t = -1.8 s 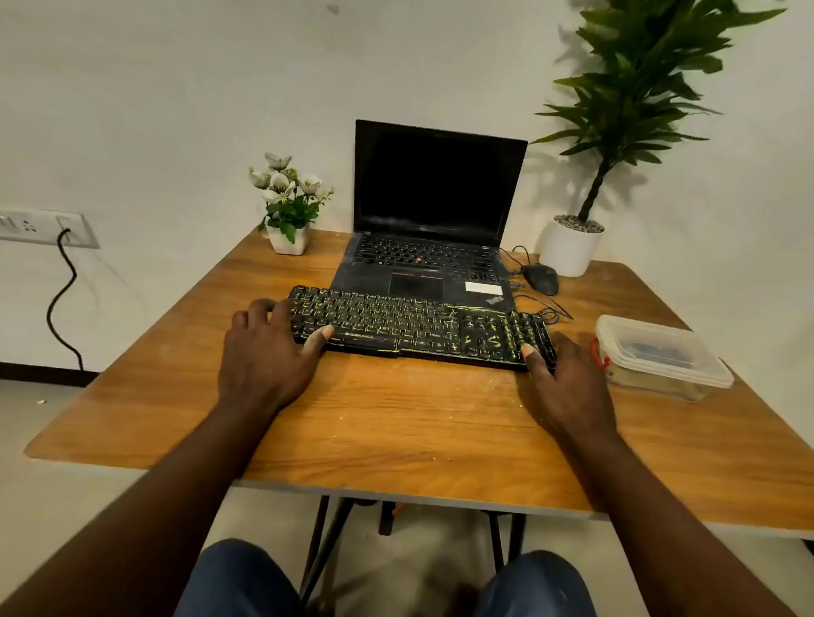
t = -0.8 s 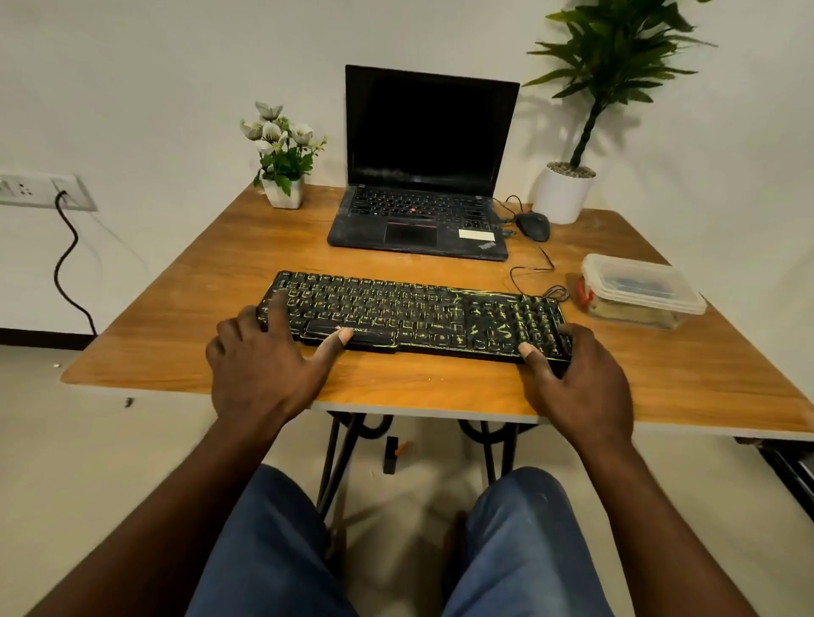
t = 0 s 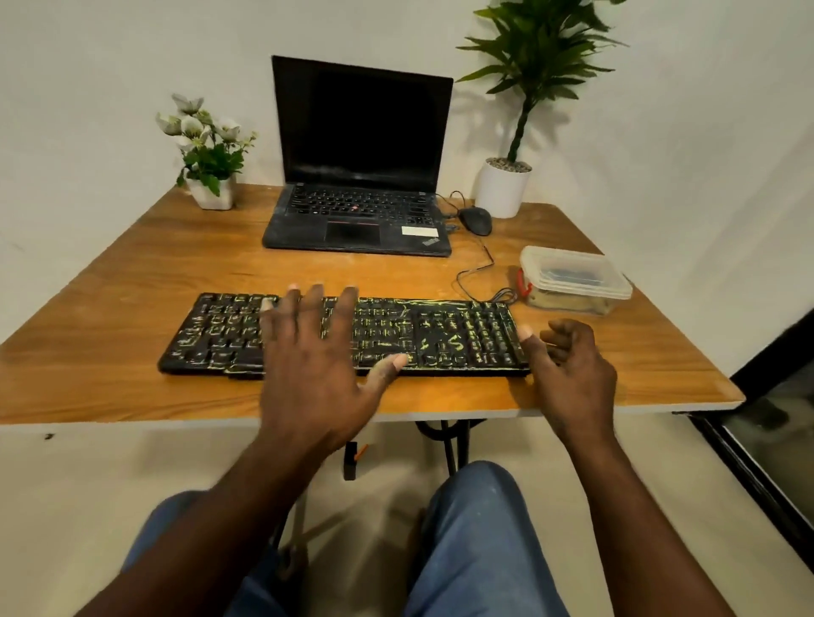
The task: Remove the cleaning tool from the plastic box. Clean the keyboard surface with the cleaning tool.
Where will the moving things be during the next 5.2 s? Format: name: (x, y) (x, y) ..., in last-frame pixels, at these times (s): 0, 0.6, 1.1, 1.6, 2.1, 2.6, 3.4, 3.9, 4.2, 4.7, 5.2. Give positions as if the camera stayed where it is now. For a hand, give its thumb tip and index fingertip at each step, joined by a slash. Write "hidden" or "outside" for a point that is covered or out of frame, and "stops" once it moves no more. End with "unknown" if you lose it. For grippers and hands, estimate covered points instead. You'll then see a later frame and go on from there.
clear plastic box with red clips: (570, 288) (575, 290) (596, 318) (608, 351) (599, 352) (599, 349) stops
clear plastic lid: (574, 271) (576, 271) (592, 301) (599, 334) (603, 270) (578, 273) (564, 287) stops
black cleaning brush tool: (571, 276) (575, 275) (600, 306) (611, 340) (610, 338) (610, 338) (610, 338) (610, 338) (605, 338) (604, 318) (545, 290)
left hand: (403, 350)/(350, 285) (563, 304)/(525, 256) (592, 325)/(556, 282) (604, 382)/(552, 289) (627, 282)/(546, 285) (586, 244)/(548, 275) (521, 270)/(514, 276) (626, 354)/(577, 323) (613, 343)/(560, 320) (596, 334)/(574, 297) (542, 315)/(504, 270)
right hand: (526, 329)/(548, 322) (613, 287)/(644, 280) (665, 296)/(666, 314) (698, 329)/(666, 339) (709, 335)/(667, 338) (700, 335)/(660, 345) (686, 330)/(657, 341) (668, 311)/(684, 310) (637, 315)/(648, 311) (632, 315)/(663, 303) (542, 289)/(545, 276)

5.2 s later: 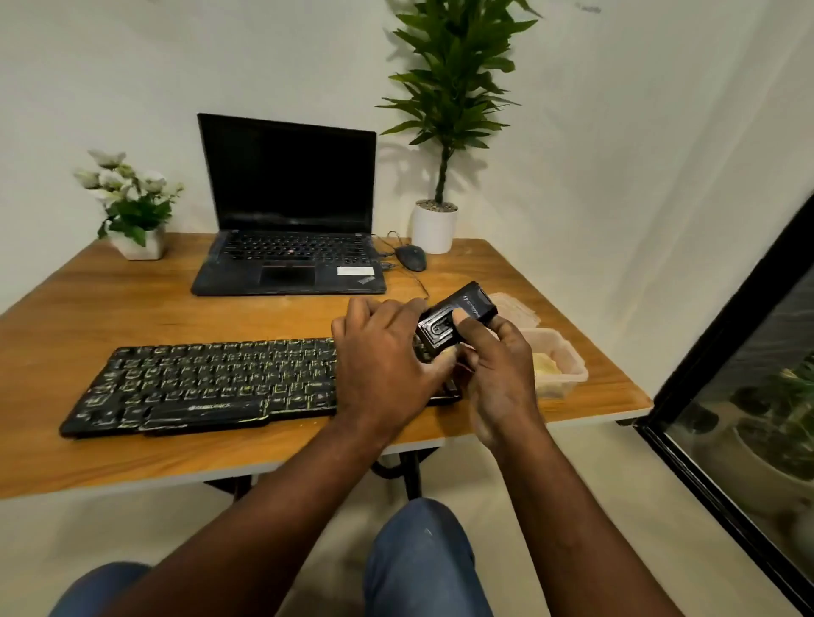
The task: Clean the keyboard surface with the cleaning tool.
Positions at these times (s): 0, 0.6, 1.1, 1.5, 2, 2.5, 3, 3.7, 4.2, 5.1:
black cleaning brush tool: (454, 319) (349, 335) (296, 341) (253, 334) (177, 306) (90, 300) (43, 325) (41, 328) (35, 335) (23, 347)
left hand: (458, 343)/(423, 303) (354, 360)/(321, 320) (307, 363)/(273, 329) (264, 360)/(231, 325) (48, 321)/(84, 334) (96, 342)/(109, 345) (100, 347)/(99, 348) (96, 350)/(96, 341) (101, 351)/(96, 343) (94, 350)/(92, 344)
right hand: (457, 318)/(462, 307) (338, 343)/(357, 325) (294, 341)/(331, 310) (244, 344)/(287, 300) (168, 319)/(200, 264) (99, 324)/(84, 247) (80, 350)/(23, 274) (80, 352)/(17, 281) (75, 361)/(14, 289) (69, 373)/(10, 303)

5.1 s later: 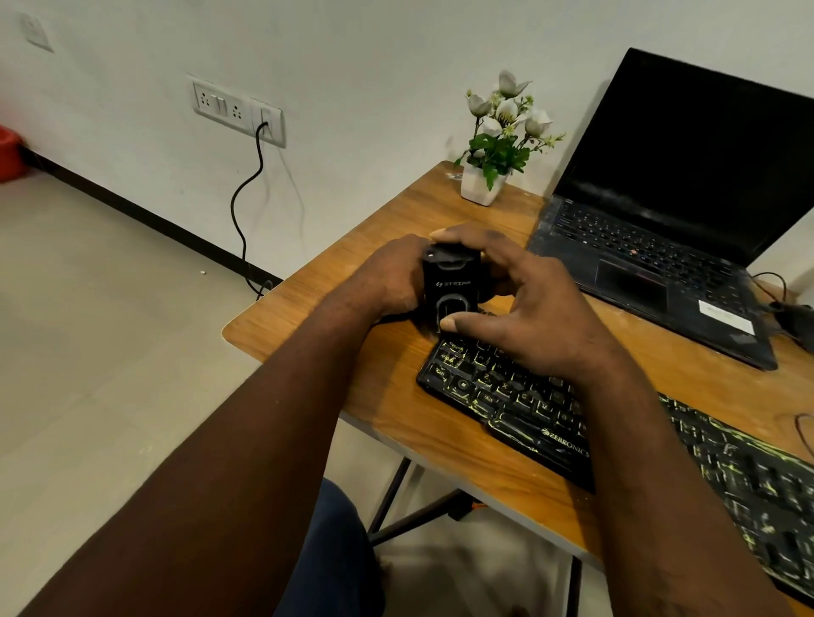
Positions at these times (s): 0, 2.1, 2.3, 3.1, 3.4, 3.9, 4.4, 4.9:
black cleaning brush tool: (452, 288) (426, 335) (463, 281) (504, 266) (514, 268) (525, 262) (538, 264) (515, 270)
right hand: (449, 321)/(445, 229) (434, 364)/(416, 259) (454, 317)/(461, 218) (489, 289)/(521, 209) (497, 293)/(529, 212) (509, 286)/(545, 208) (518, 288)/(560, 204) (491, 297)/(532, 222)

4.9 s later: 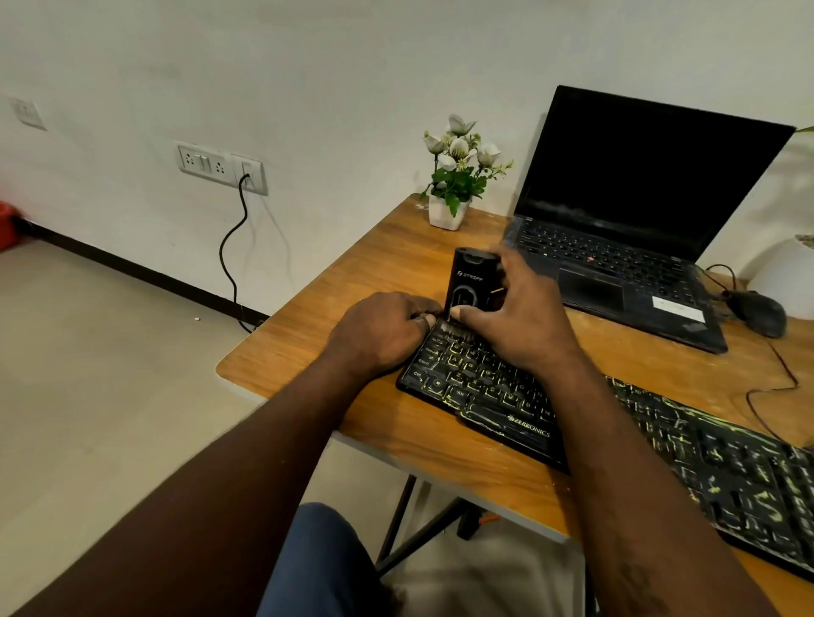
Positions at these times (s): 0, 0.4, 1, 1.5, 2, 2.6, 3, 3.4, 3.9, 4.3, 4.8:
black cleaning brush tool: (473, 286) (475, 282) (461, 292) (489, 277) (481, 281) (467, 288) (460, 298) (476, 294) (460, 313) (476, 294) (468, 323)
left hand: (432, 312)/(444, 308) (433, 311)/(445, 309) (430, 313)/(438, 316) (434, 311)/(441, 307) (434, 311)/(442, 307) (435, 313)/(439, 307) (434, 316)/(434, 333) (434, 313)/(442, 311) (430, 314)/(447, 328) (435, 311)/(445, 309) (435, 312)/(441, 316)
right hand: (454, 312)/(483, 243) (460, 305)/(490, 236) (448, 318)/(470, 252) (473, 298)/(498, 255) (467, 303)/(491, 261) (452, 315)/(467, 272) (443, 329)/(455, 278) (452, 322)/(478, 278) (442, 342)/(459, 298) (456, 322)/(479, 279) (451, 348)/(469, 298)

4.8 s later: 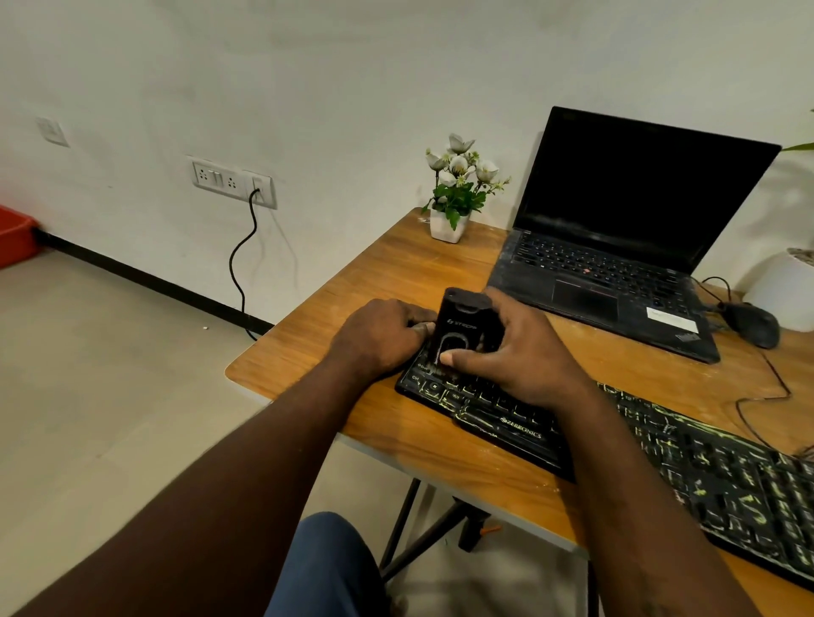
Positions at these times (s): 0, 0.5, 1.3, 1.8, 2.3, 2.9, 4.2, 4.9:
black cleaning brush tool: (463, 329) (469, 311) (455, 324) (460, 315) (470, 308) (472, 300) (420, 349) (475, 360)
left hand: (433, 320)/(439, 324) (432, 321)/(448, 322) (432, 323)/(450, 334) (430, 321)/(439, 337) (434, 322)/(442, 319) (437, 321)/(444, 315) (421, 332)/(412, 343) (436, 320)/(443, 320)
right hand: (447, 354)/(464, 307) (445, 338)/(469, 300) (436, 354)/(456, 311) (439, 339)/(463, 302) (449, 329)/(477, 299) (452, 321)/(479, 283) (411, 377)/(420, 331) (463, 395)/(457, 342)

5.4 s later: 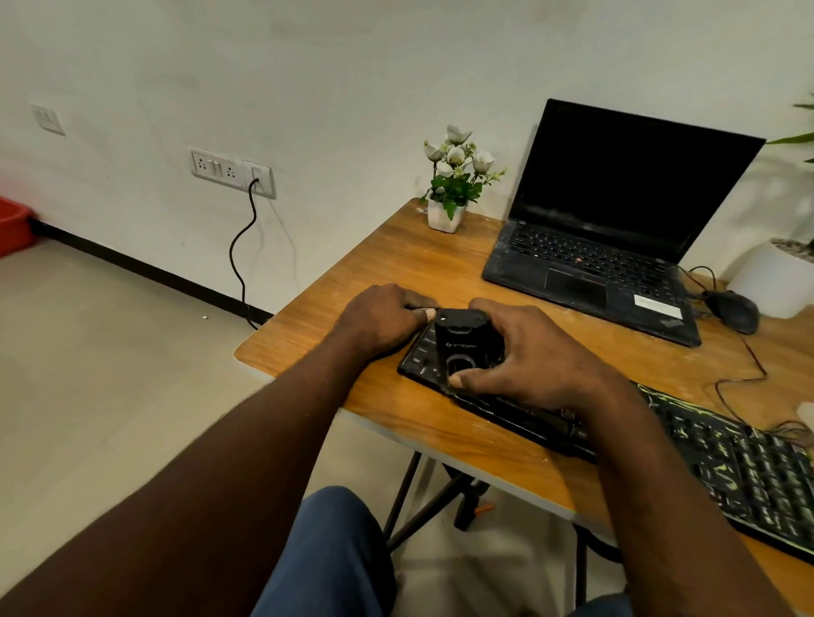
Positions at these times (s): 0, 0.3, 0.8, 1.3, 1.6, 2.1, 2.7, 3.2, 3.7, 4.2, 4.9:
black cleaning brush tool: (464, 350) (469, 352) (478, 354) (484, 350) (442, 343) (440, 345) (466, 344) (458, 316) (476, 318) (480, 330) (497, 294)
left hand: (432, 307)/(439, 311) (451, 331)/(442, 282) (428, 413)/(450, 298) (436, 407)/(453, 292) (434, 411)/(456, 301) (436, 407)/(455, 305) (440, 406)/(454, 303) (438, 406)/(451, 306) (440, 405)/(447, 285) (443, 406)/(453, 295) (455, 400)/(448, 278)
right hand: (453, 378)/(455, 335) (452, 386)/(460, 340) (452, 381)/(476, 340) (461, 380)/(485, 342) (422, 369)/(442, 329) (421, 374)/(440, 332) (443, 368)/(465, 326) (439, 340)/(460, 302) (455, 348)/(469, 304) (461, 359)/(475, 315) (477, 314)/(500, 275)

